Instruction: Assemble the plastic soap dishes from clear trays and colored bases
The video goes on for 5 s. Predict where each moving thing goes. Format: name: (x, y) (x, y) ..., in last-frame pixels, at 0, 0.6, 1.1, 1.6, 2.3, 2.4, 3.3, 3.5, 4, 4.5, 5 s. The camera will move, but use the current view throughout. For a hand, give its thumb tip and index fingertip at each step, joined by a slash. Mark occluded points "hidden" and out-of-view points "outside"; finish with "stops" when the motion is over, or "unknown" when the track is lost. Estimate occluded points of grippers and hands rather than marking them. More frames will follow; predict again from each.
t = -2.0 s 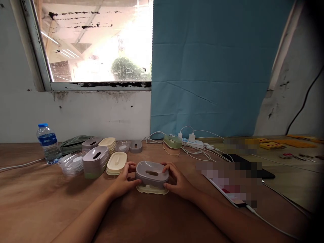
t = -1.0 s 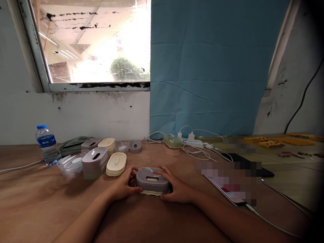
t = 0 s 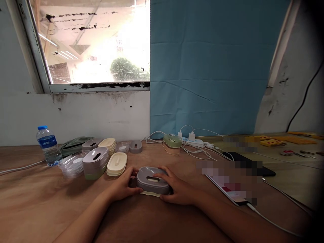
clear lid with round sticker: (123, 146) (123, 146) (123, 146) (123, 146) (123, 146) (123, 146) (123, 146) (123, 146) (127, 145) (139, 150) (138, 158)
left hand: (141, 191)/(142, 174) (141, 192)/(141, 173) (140, 191)/(141, 173) (140, 192)/(141, 174) (141, 194)/(139, 178) (140, 194)/(139, 178) (139, 177)/(140, 175) (132, 160)/(135, 159) (125, 147)/(127, 142) (123, 155)/(120, 152) (138, 168)/(128, 162)
right hand: (164, 200)/(154, 176) (163, 200)/(154, 177) (162, 199)/(154, 177) (163, 200)/(154, 177) (163, 202)/(154, 176) (162, 201)/(154, 173) (162, 198)/(159, 170) (162, 198)/(159, 170) (162, 200)/(159, 169) (163, 199)/(159, 169) (162, 186)/(161, 172)

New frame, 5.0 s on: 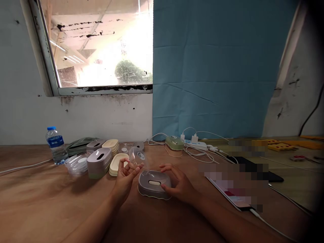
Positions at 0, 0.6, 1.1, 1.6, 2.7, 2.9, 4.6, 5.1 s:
grey slotted soap dish tray: (154, 184) (154, 184) (155, 184) (156, 184) (155, 187) (154, 187) (157, 158) (158, 148)
clear lid with round sticker: (139, 159) (161, 166) (155, 179) (156, 179) (155, 181) (154, 182) (158, 155) (158, 145)
left hand: (139, 168)/(130, 163) (148, 184)/(150, 178) (138, 168)/(137, 169) (143, 173)/(141, 172) (142, 175)/(141, 174) (142, 176)/(141, 175) (137, 169)/(137, 170) (134, 172)/(136, 171)
right hand: (162, 186)/(162, 173) (162, 188)/(169, 162) (164, 194)/(163, 168) (163, 195)/(162, 170) (167, 203)/(158, 173) (167, 203)/(158, 173) (163, 167)/(160, 156) (158, 156)/(156, 152)

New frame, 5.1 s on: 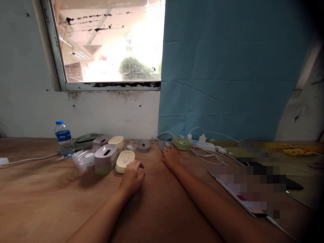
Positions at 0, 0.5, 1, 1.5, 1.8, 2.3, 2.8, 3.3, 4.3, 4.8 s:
grey slotted soap dish tray: (143, 145) (143, 145) (143, 145) (148, 146) (150, 155) (164, 166) (169, 163) (172, 167) (164, 180) (164, 180)
cream soap dish base: (125, 159) (126, 158) (126, 155) (143, 159) (155, 174) (156, 191) (168, 192) (168, 193) (162, 192) (163, 189)
left hand: (142, 170)/(144, 169) (131, 168)/(133, 163) (131, 165)/(131, 161) (142, 170)/(139, 168) (142, 189)/(137, 184) (139, 199)/(133, 192) (149, 194)/(151, 194) (152, 200)/(152, 195) (149, 192)/(147, 165) (149, 188)/(154, 171)
right hand: (165, 155)/(163, 151) (147, 158)/(143, 153) (142, 153)/(142, 150) (150, 162)/(148, 157) (160, 176)/(155, 168) (179, 177)/(174, 178) (184, 176)/(177, 176) (176, 176)/(174, 169) (174, 199)/(173, 185) (173, 202)/(163, 177)

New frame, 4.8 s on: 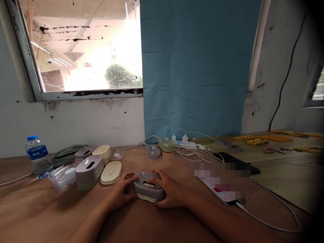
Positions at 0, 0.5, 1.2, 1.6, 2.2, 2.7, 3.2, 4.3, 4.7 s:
cream soap dish base: (148, 195) (149, 192) (149, 189) (149, 187) (149, 190) (150, 192) stops
clear lid with round sticker: (117, 154) (117, 154) (119, 154) (119, 153) (137, 165) (142, 174) (146, 177) (150, 184) (149, 185)
left hand: (136, 196)/(140, 178) (135, 206)/(140, 180) (116, 161)/(121, 155) (119, 158)/(121, 154) (118, 169)/(114, 167) (123, 175)/(118, 174) (127, 177)/(121, 175) (137, 182)/(138, 176) (136, 183)/(138, 176)
right hand: (159, 206)/(149, 182) (160, 210)/(148, 187) (157, 206)/(147, 182) (156, 205)/(147, 181) (159, 206)/(149, 177) (157, 190)/(160, 159) (155, 190)/(158, 161) (164, 207)/(157, 173) (163, 209)/(148, 179)

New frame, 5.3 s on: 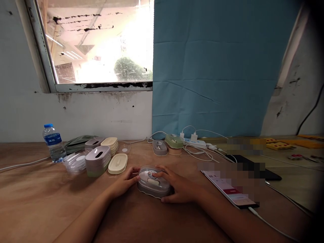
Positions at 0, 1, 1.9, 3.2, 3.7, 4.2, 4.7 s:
grey slotted soap dish tray: (154, 184) (155, 139) (157, 142) (160, 142) stops
clear lid with round sticker: (154, 178) (156, 136) (157, 139) (160, 138) stops
cream soap dish base: (118, 163) (118, 163) (117, 161) (111, 150) (113, 150) (136, 164) (149, 183)
clear lid with round sticker: (125, 148) (125, 148) (125, 148) (128, 150) (143, 163) (173, 159) (175, 158)
left hand: (140, 177)/(143, 171) (126, 166)/(125, 164) (120, 167)/(122, 166) (117, 158)/(115, 158) (119, 159)/(118, 157) (130, 173)/(132, 169) (125, 173)/(132, 167)
right hand: (166, 204)/(154, 175) (154, 147)/(156, 136) (156, 144)/(162, 136) (129, 158)/(128, 154) (154, 170)/(149, 172) (169, 165)/(167, 166) (172, 164)/(171, 167)

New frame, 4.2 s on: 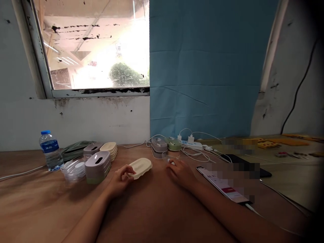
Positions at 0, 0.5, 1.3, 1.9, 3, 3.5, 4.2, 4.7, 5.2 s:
cream soap dish base: (139, 167) (154, 186) (154, 186) (154, 186) (153, 185) (153, 184) (152, 196) stops
clear lid with round sticker: (173, 161) (175, 160) (175, 161) (176, 162) (176, 162) (175, 162) (169, 151) (159, 162) (152, 170)
grey slotted soap dish tray: (98, 160) (98, 160) (99, 158) (153, 178) (152, 180) (152, 180) (152, 193) stops
left hand: (132, 177)/(134, 174) (127, 177)/(133, 171) (104, 160)/(103, 155) (145, 186)/(146, 177) (143, 192)/(147, 185) (142, 191)/(145, 182) (143, 195)/(143, 190) (145, 188)/(140, 166) (146, 188)/(138, 162)
right hand: (169, 168)/(167, 169) (172, 167)/(171, 170) (172, 170)/(169, 169) (169, 174)/(166, 173) (165, 197)/(155, 171) (174, 168)/(171, 166) (179, 156)/(181, 158) (172, 166)/(174, 170) (161, 180)/(164, 180)

